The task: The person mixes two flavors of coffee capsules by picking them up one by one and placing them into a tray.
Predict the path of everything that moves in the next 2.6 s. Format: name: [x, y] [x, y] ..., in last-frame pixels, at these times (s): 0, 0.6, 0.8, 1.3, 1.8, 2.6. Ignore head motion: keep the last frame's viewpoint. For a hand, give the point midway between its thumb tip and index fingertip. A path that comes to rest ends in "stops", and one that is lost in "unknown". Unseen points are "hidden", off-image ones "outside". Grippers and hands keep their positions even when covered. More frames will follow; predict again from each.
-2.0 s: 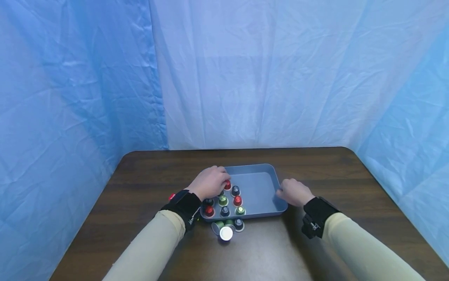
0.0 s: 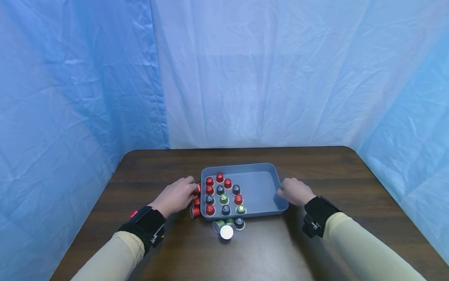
left hand: [196, 197] [196, 200] [195, 201] [193, 202] [193, 194] [208, 185]

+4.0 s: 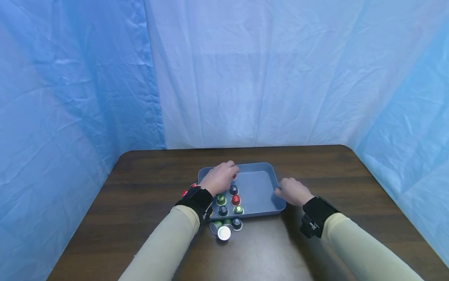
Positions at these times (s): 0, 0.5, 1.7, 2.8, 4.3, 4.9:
left hand: [234, 177] [231, 181] [202, 182] [194, 190] [189, 188] [198, 182]

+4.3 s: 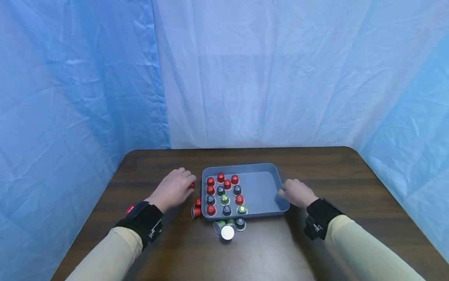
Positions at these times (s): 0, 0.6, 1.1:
red coffee capsule: [192, 185] [200, 179] [213, 179]
left hand: [193, 188] [202, 182] [215, 182]

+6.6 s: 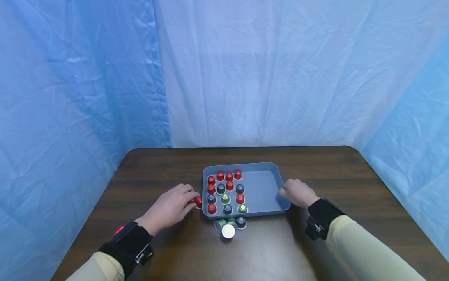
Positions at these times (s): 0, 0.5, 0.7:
red coffee capsule: [193, 201] [201, 185] [208, 180]
left hand: [196, 204] [206, 187] [211, 183]

